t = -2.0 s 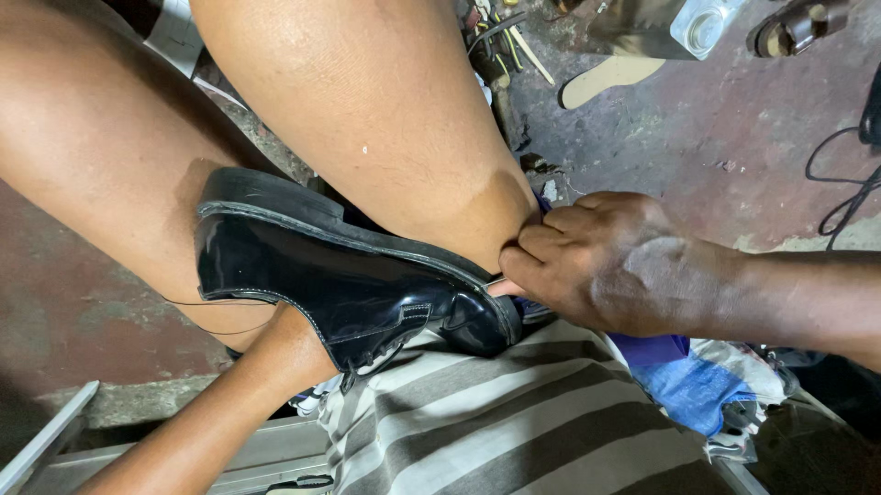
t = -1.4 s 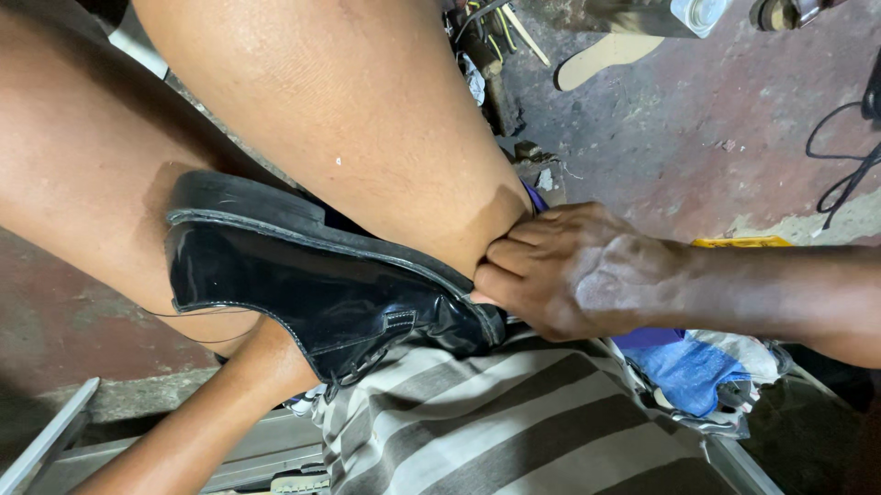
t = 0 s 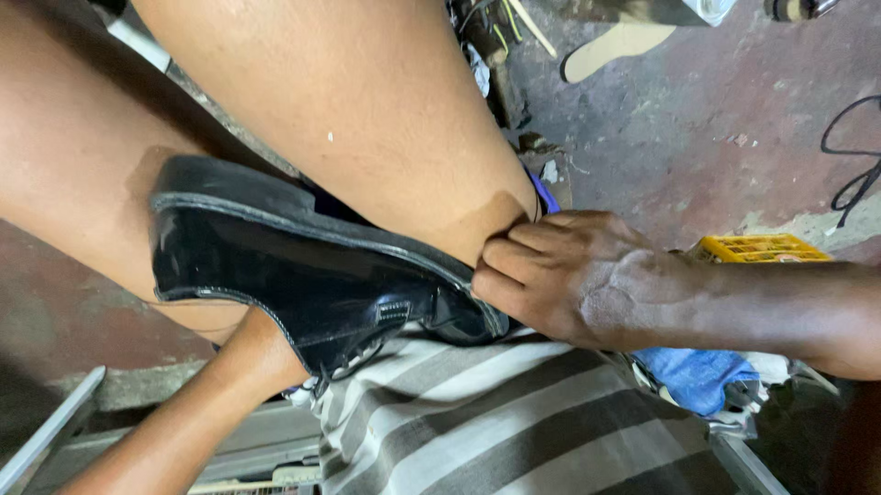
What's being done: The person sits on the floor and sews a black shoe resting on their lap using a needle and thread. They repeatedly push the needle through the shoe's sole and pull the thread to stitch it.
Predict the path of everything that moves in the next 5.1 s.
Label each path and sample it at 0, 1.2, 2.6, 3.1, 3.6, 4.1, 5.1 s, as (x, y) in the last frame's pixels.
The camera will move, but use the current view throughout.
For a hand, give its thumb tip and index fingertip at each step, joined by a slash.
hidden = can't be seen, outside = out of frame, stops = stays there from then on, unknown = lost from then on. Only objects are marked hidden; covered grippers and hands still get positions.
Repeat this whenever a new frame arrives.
black leather shoe: (314, 272) (322, 262) (313, 267) (316, 260) (321, 253) (319, 256) (313, 260)
stitching awl needle: hidden (498, 273) (515, 231) (513, 235) (486, 280) (492, 274) hidden
black thread: (193, 305) (186, 300) (160, 312) (174, 296) (182, 290) (177, 299) (175, 302)
left hand: (408, 303)/(409, 267) (405, 304)/(411, 276) (396, 307)/(406, 275) (348, 310)/(354, 270) (367, 301)/(364, 269) (371, 303)/(378, 275) (383, 303)/(388, 274)
right hand: (509, 303)/(499, 285) (517, 259)/(552, 260) (527, 283)/(623, 267) (565, 289)/(514, 237) (562, 303)/(494, 265) (570, 326)/(504, 265) (540, 280)/(508, 274)

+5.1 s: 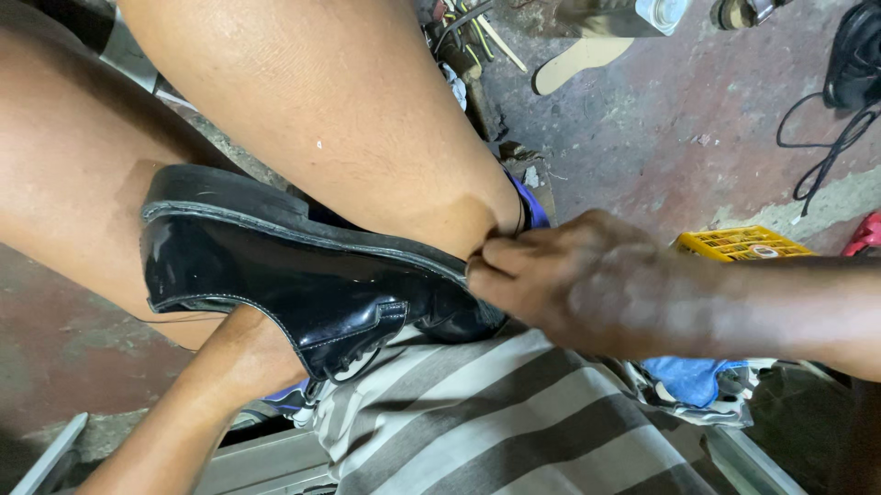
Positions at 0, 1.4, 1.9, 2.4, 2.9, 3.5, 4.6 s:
black leather shoe: (306, 274) (317, 283) (366, 284) (358, 276) (330, 279) (324, 284) (313, 283)
stitching awl needle: hidden (471, 285) (517, 280) (508, 280) (477, 287) (461, 292) (475, 281)
black thread: (172, 320) hidden (120, 356) (131, 341) (153, 320) (178, 316) (162, 331)
left hand: (376, 311)/(379, 284) (241, 390)/(248, 367) (259, 391)/(263, 346) (179, 407)/(220, 409) (348, 317)/(351, 293) (400, 313)/(404, 284) (409, 312)/(418, 285)
right hand: (524, 278)/(495, 274) (485, 290)/(497, 280) (506, 296)/(513, 281) (510, 292)/(510, 276) (492, 295)/(494, 281) (478, 302)/(491, 285) (478, 296)/(524, 266)

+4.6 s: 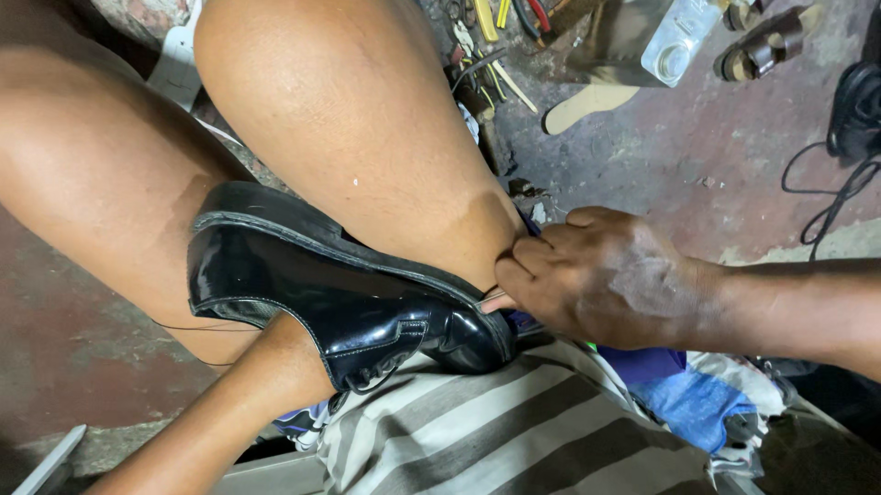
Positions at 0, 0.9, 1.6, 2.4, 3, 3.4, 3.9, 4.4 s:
black leather shoe: (341, 292) (340, 265) (331, 260) (339, 273) (334, 267) (341, 285) (348, 281) (355, 278)
stitching awl needle: (493, 297) (502, 282) (528, 293) (531, 300) (533, 305) (515, 302) (512, 293) (518, 290)
black thread: (204, 329) (224, 316) (232, 314) (623, 150) (510, 224) (512, 223) (526, 218) (525, 218)
left hand: (430, 323)/(438, 298) (438, 363)/(428, 339) (448, 304)/(442, 242) (516, 359)/(483, 196) (431, 381)/(447, 349) (318, 336)/(294, 327) (70, 349)/(61, 359) (332, 329)/(316, 318)
right hand: (496, 312)/(540, 285) (520, 290)/(581, 255) (519, 316)/(524, 300) (717, 102)/(730, 86) (544, 310)/(509, 279) (469, 366)/(473, 269) (467, 338)/(469, 278) (473, 341)/(469, 270)

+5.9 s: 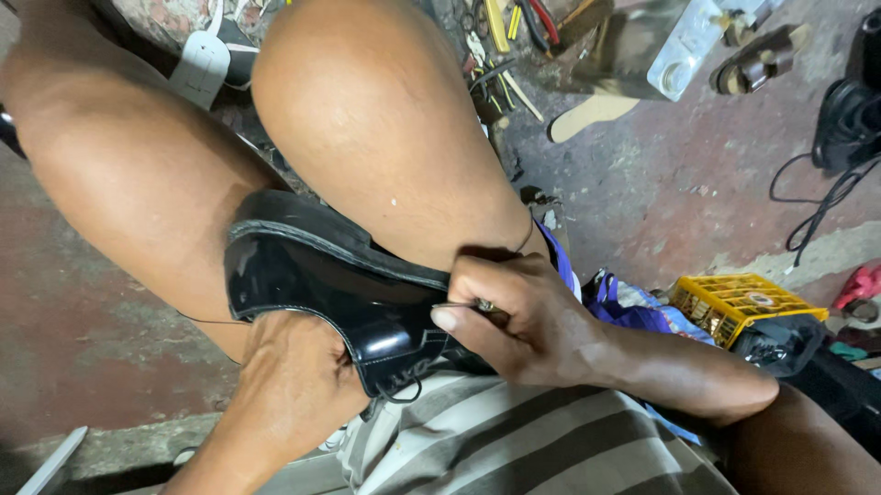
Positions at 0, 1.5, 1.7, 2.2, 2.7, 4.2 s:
black leather shoe: (358, 292) (348, 309) (352, 303) (366, 296) (364, 286) (310, 328)
stitching awl needle: (476, 305) (496, 298) (500, 300) (497, 299) (495, 293) hidden
black thread: (527, 237) (518, 267) (526, 266) (215, 322) (212, 315) (258, 361)
left hand: (391, 353)/(371, 346) (418, 339)/(411, 295) (405, 341)/(415, 303) (416, 336)/(419, 293) (411, 329)/(405, 292) (223, 399)/(200, 372)
right hand: (445, 318)/(478, 320) (548, 356)/(488, 302) (542, 353)/(488, 296) (552, 312)/(501, 288) (525, 291)/(509, 290) (439, 429)/(411, 387)

